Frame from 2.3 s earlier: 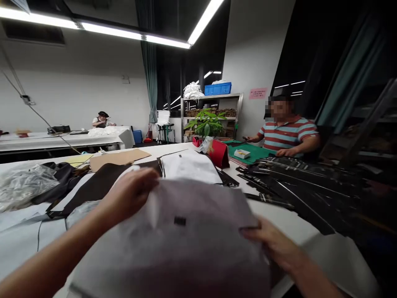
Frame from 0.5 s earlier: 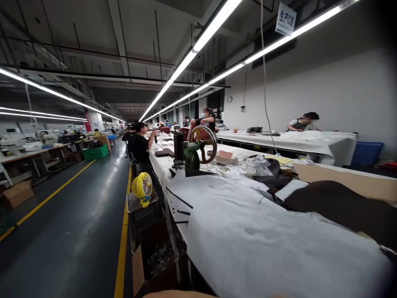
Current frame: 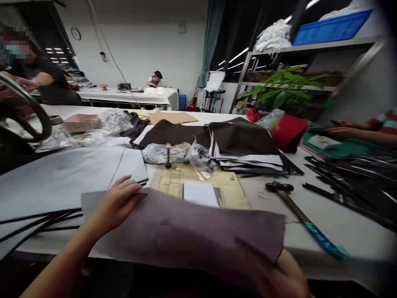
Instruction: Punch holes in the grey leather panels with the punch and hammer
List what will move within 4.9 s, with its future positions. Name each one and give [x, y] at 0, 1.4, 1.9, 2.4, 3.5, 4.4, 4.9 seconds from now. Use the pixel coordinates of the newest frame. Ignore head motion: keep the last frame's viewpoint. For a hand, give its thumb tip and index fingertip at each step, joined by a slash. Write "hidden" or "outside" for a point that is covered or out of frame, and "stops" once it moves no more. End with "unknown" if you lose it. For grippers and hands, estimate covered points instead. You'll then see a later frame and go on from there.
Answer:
grey leather panel: [189, 232] [200, 201] stops

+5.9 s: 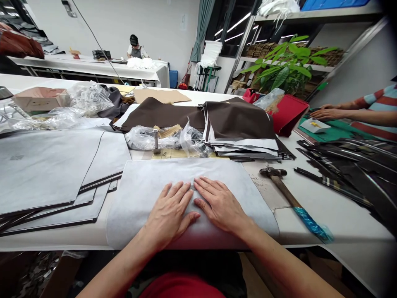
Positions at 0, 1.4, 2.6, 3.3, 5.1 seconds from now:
metal punch: [156, 141] [156, 141] [156, 141] [198, 154] [195, 179]
left hand: [199, 214]/[195, 193] [197, 214]/[196, 193] [201, 216]/[195, 190] [201, 216]/[195, 190] [192, 189]/[190, 193]
right hand: [197, 199]/[193, 184] [199, 135]/[198, 134] [194, 190]/[189, 183] [190, 166]/[186, 165] unknown

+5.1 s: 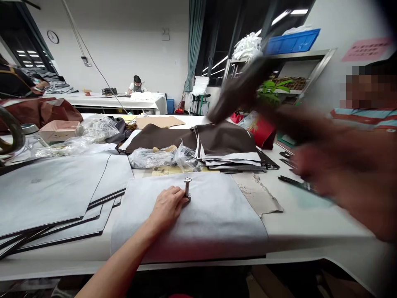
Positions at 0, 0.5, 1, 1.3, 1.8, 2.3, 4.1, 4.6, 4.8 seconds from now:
metal punch: [187, 189] [174, 174] [156, 158] stops
hammer with blue-wrapped handle: hidden [255, 210] [278, 205] [284, 206] [285, 210] stops
grey leather panel: [189, 215] [189, 215] [189, 215] [194, 212] [226, 154] [228, 142] [224, 139] stops
grey leather panel: [47, 190] [47, 190] [47, 190] [47, 190] [47, 190] [47, 190] [25, 197] [32, 204] [77, 218]
left hand: [186, 199]/[184, 203] [176, 183]/[176, 187] [158, 166]/[157, 166] [186, 177]/[184, 177] [212, 103]/[208, 110] [206, 130]/[202, 128] [65, 214]/[67, 209] [73, 219]/[80, 207] [32, 209]/outside

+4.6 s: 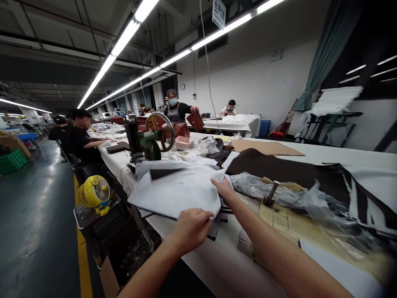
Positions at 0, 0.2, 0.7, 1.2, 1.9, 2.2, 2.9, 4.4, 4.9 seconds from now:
grey leather panel: [180, 190] [207, 218] outside outside stops
left hand: [209, 218]/[212, 211] [193, 198]/[182, 174] [277, 229]/[291, 229] outside outside outside outside outside outside
right hand: [211, 177]/[214, 172] [237, 212]/[235, 192] unknown

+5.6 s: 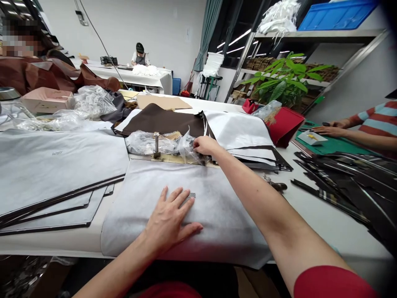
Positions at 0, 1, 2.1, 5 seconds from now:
metal punch: [156, 145] [156, 145] [200, 181] [160, 143]
hammer with blue-wrapped handle: [280, 190] [280, 190] [280, 190] [295, 215]
left hand: [202, 227]/[196, 201] [200, 226]/[194, 199] [200, 225]/[194, 198] [170, 158]/[168, 157]
right hand: [196, 151]/[195, 150] [201, 202]/[190, 198] [196, 191]/[192, 186] [281, 207]/[281, 194]

